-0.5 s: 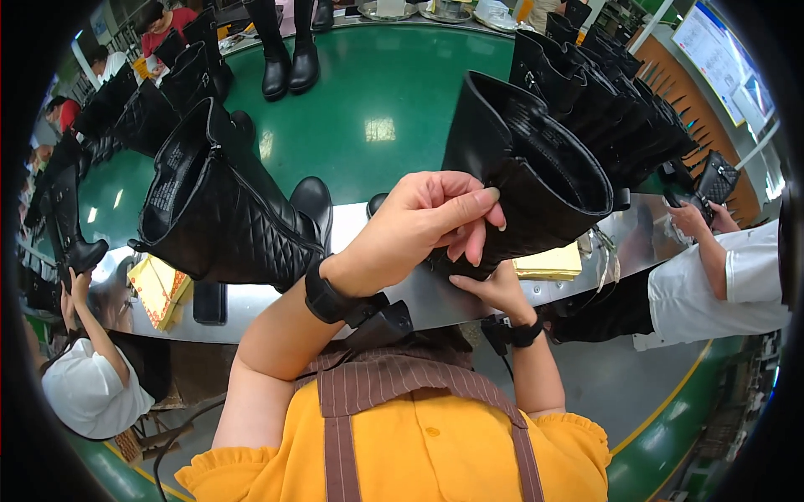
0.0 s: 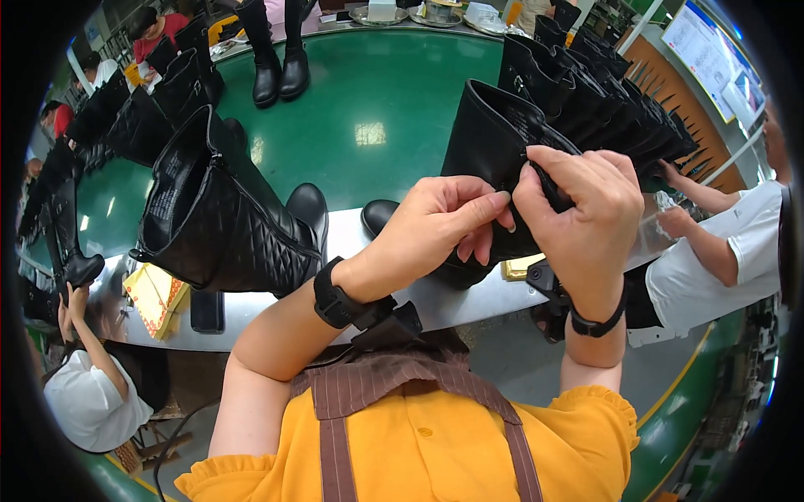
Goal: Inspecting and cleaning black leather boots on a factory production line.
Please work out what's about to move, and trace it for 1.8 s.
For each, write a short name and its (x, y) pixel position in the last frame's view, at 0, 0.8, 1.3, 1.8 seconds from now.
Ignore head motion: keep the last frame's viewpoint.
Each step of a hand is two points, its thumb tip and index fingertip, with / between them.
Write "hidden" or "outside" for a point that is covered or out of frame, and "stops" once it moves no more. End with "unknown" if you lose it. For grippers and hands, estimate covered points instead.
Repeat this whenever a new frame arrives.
black quilted leather boot: (236, 221) (236, 221) (252, 213) (283, 212)
black quilted leather boot: (490, 176) (480, 183) (450, 185) (490, 215)
left hand: (506, 196)/(506, 225) (431, 231)/(437, 262) (333, 287)/(311, 267) (332, 243)/(346, 222)
right hand: (525, 169)/(532, 154) (432, 281)/(446, 240) (400, 282)/(408, 254) (453, 260)/(418, 241)

